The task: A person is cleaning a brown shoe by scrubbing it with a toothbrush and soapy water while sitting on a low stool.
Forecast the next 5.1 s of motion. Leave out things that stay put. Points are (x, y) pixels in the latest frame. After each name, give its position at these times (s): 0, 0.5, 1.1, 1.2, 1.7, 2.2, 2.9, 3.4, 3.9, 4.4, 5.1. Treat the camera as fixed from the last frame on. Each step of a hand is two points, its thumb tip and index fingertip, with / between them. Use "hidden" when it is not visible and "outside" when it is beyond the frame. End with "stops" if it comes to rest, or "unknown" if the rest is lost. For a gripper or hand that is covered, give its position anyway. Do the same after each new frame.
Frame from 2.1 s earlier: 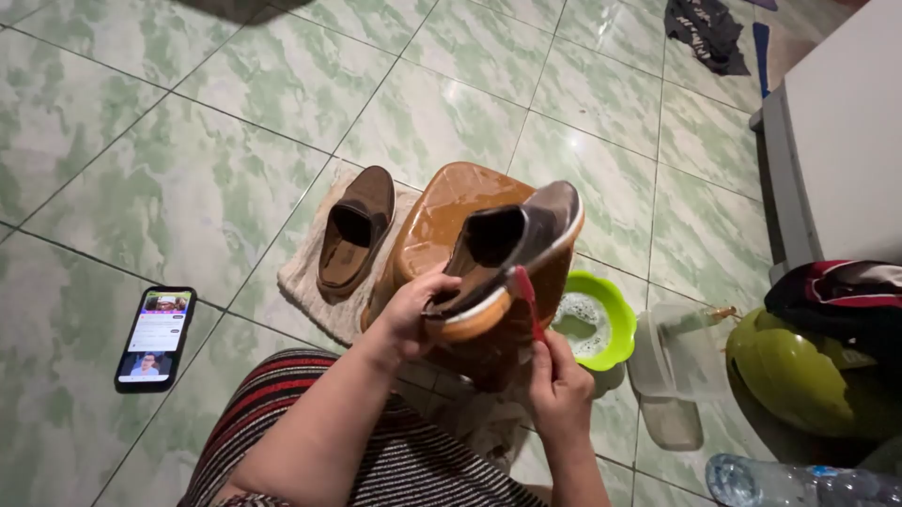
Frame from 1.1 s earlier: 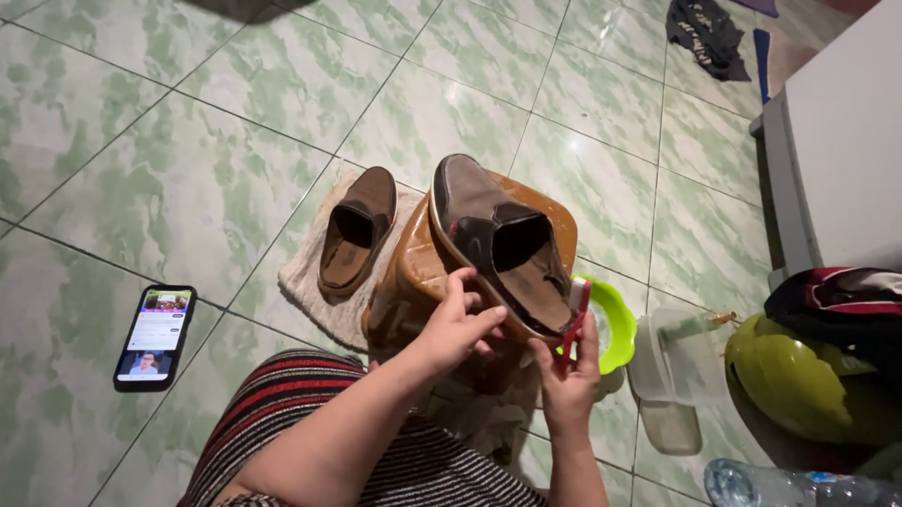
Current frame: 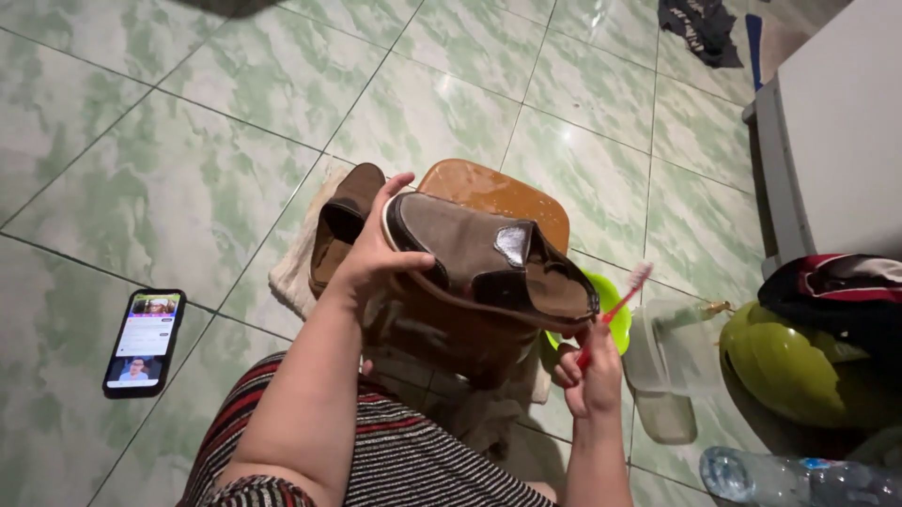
brown slip-on shoe: (490, 263) (479, 246) (484, 240) (486, 241) (484, 242) (497, 252) (523, 271) (512, 269) (534, 298) (532, 312) (465, 245)
red toothbrush: (617, 307) (546, 298) (544, 299) (522, 295) (601, 293) (544, 302) (535, 315) (591, 304) (614, 309) (583, 312) (581, 299)
left hand: (431, 260)/(412, 176) (412, 214)/(383, 197) (420, 213)/(387, 200) (421, 213)/(388, 201) (425, 222)/(388, 201) (460, 248)/(416, 203) (498, 293)/(464, 234) (480, 276)/(447, 221) (491, 311)/(493, 249) (496, 310)/(502, 251) (399, 225)/(376, 189)
right hand: (603, 320)/(583, 324) (535, 334)/(531, 325) (549, 337)/(545, 324) (531, 332)/(528, 327) (595, 322)/(585, 338) (550, 339)/(546, 330) (552, 359)/(546, 351) (596, 344)/(583, 350) (620, 354)/(618, 339) (593, 358)/(589, 348) (585, 338)/(579, 334)

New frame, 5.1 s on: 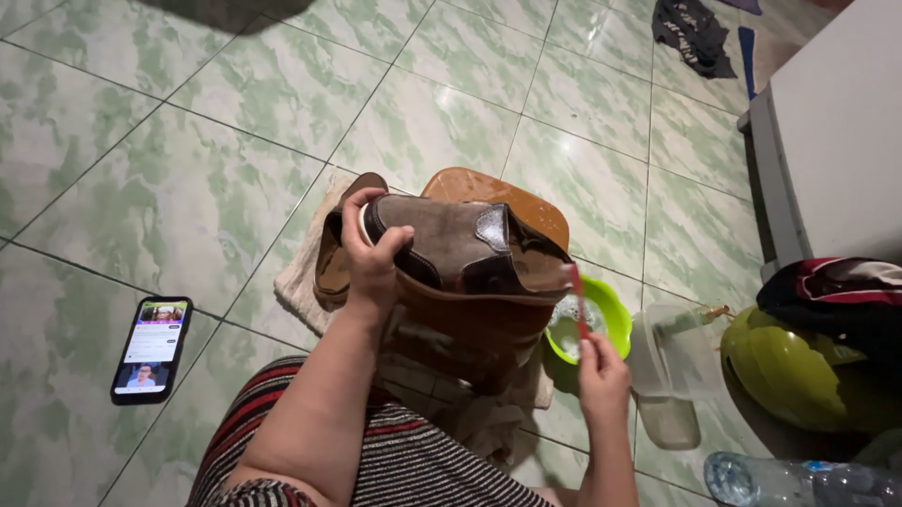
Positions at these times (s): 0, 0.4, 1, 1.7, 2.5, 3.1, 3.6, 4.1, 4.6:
brown slip-on shoe: (468, 251) (469, 245) (483, 242) (486, 242) stops
red toothbrush: (581, 306) (595, 306) (548, 297) (558, 300) (601, 301) (536, 301) (521, 303) (514, 308) (559, 297)
left hand: (404, 230)/(383, 197) (402, 206)/(374, 195) (435, 226)/(388, 199) (440, 225)/(391, 201) (445, 230)/(398, 204) (460, 237)/(401, 198) (448, 235)/(402, 204) (442, 230)/(399, 206) (435, 229)/(395, 209)
right hand: (585, 344)/(579, 340) (594, 339)/(591, 339) (550, 332)/(544, 324) (562, 342)/(563, 331) (593, 333)/(583, 337) (536, 341)/(543, 328) (524, 342)/(517, 337) (523, 344)/(519, 337) (560, 336)/(560, 324)

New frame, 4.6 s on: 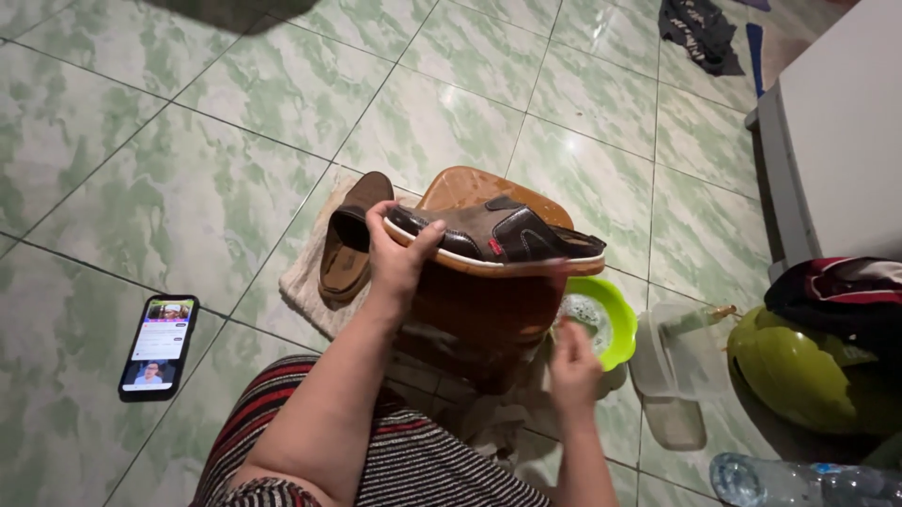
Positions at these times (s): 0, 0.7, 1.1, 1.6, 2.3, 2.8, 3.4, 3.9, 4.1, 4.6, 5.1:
brown slip-on shoe: (493, 239) (494, 240) (475, 244) (484, 249) (506, 245) (527, 271) (524, 261) (507, 259) (512, 256) (514, 274) (499, 277)
red toothbrush: (562, 294) (566, 293) (584, 302) (603, 302) (558, 305) (584, 302) (556, 304) (592, 299) (573, 297) (547, 310) (613, 299)
left hand: (438, 226)/(398, 206) (452, 230)/(400, 195) (427, 226)/(376, 187) (499, 292)/(503, 290) (535, 337)/(519, 316) (471, 292)/(461, 289) (458, 272)/(446, 270) (438, 283)/(455, 280) (513, 260)/(486, 213) (534, 270)/(539, 281) (525, 300)/(527, 261)
right hand: (563, 333)/(563, 322) (561, 328)/(566, 318) (587, 333)/(576, 338) (600, 332)/(587, 341) (563, 344)/(549, 339) (589, 344)/(577, 335) (562, 344)/(555, 337) (593, 338)/(593, 323) (574, 339)/(577, 322) (561, 350)/(557, 332) (614, 341)/(616, 332)

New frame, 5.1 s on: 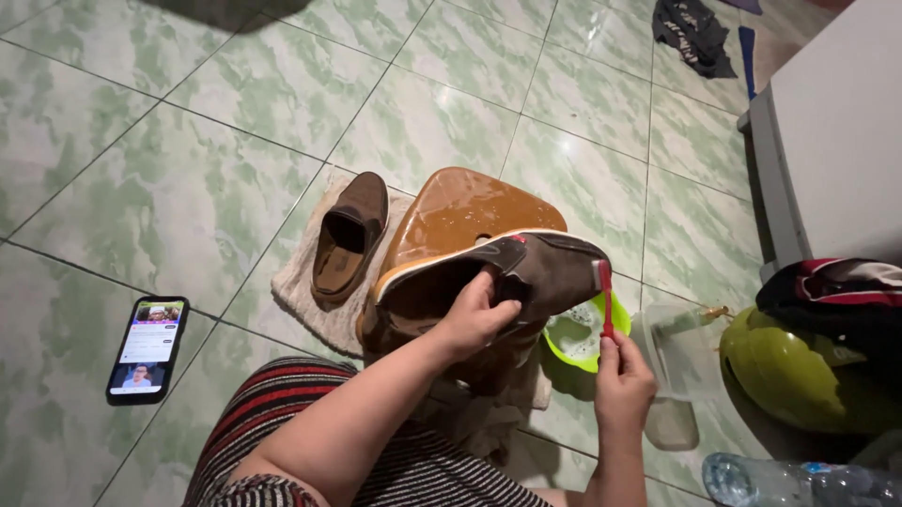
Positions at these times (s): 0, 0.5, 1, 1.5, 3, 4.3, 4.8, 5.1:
brown slip-on shoe: (493, 277) (495, 276) (496, 262) (503, 285) (498, 241) (490, 254) (463, 270) (461, 250)
red toothbrush: (607, 300) (551, 310) (623, 302) (573, 303) (571, 299) (591, 306) (575, 307) (574, 309)
left hand: (519, 301)/(521, 262) (514, 321)/(504, 297) (498, 326)/(520, 285) (529, 305)/(517, 286) (454, 282)/(436, 219) (418, 271)/(439, 252) (410, 257)/(429, 249) (400, 230)/(417, 208)
right hand: (609, 342)/(610, 333) (562, 350)/(558, 335) (620, 339)/(620, 329) (578, 349)/(583, 328) (573, 335)/(570, 329) (585, 335)/(573, 353) (578, 336)/(561, 340) (566, 345)/(551, 349)

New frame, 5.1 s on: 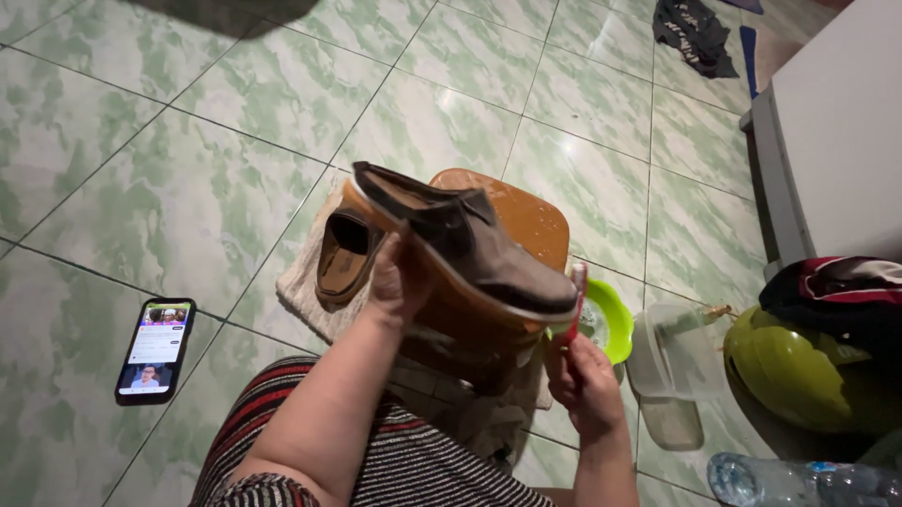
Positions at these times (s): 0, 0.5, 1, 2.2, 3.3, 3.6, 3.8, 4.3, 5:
brown slip-on shoe: (464, 248) (464, 235) (474, 243) (485, 248) (489, 258) (493, 265) (492, 272) (503, 285) (490, 293)
red toothbrush: (576, 306) (524, 300) (587, 296) (590, 295) (562, 303) (575, 301) (601, 305) (587, 301) (579, 316)
left hand: (403, 228)/(420, 207) (442, 243)/(448, 229) (464, 251)/(474, 242) (492, 273)/(459, 248) (473, 293)/(463, 253) (471, 295)/(464, 254) (469, 297)/(464, 256) (470, 311)/(466, 268) (464, 299)/(473, 269)
right hand: (568, 342)/(554, 345) (534, 337)/(525, 329) (574, 330)/(566, 326) (577, 331)/(573, 326) (570, 341)/(561, 338) (582, 339)/(575, 339) (596, 338)/(589, 341) (591, 339)/(584, 338) (593, 348)/(586, 353)

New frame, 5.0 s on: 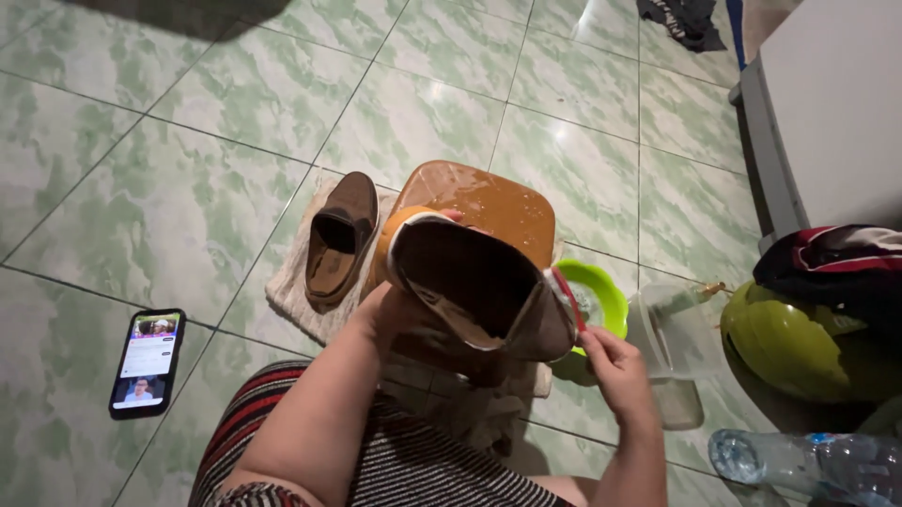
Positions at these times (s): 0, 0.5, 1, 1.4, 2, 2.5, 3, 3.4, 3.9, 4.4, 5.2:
brown slip-on shoe: (479, 284) (462, 250) (458, 229) (462, 227) (471, 237) (476, 243) (489, 255) (491, 261) (496, 260) (496, 265) (494, 253)
red toothbrush: (571, 303) (584, 284) (556, 286) (527, 287) (518, 289) (575, 282) (571, 286) (589, 285) (570, 287) stops
left hand: (452, 293)/(460, 261) (399, 243)/(414, 208) (426, 248)/(428, 241) (439, 248)/(438, 245) (460, 263)/(480, 260) (482, 275)/(466, 244) (484, 294)/(455, 225) (482, 297)/(458, 213) (487, 306)/(460, 217) (492, 299)/(467, 220) (488, 297)/(464, 238)
right hand: (586, 334)/(580, 340) (577, 327)/(567, 340) (556, 318)/(546, 330) (534, 322)/(525, 326) (529, 322)/(519, 320) (561, 318)/(548, 328) (571, 322)/(561, 333) (579, 326)/(567, 338) (568, 321)/(558, 338) stops

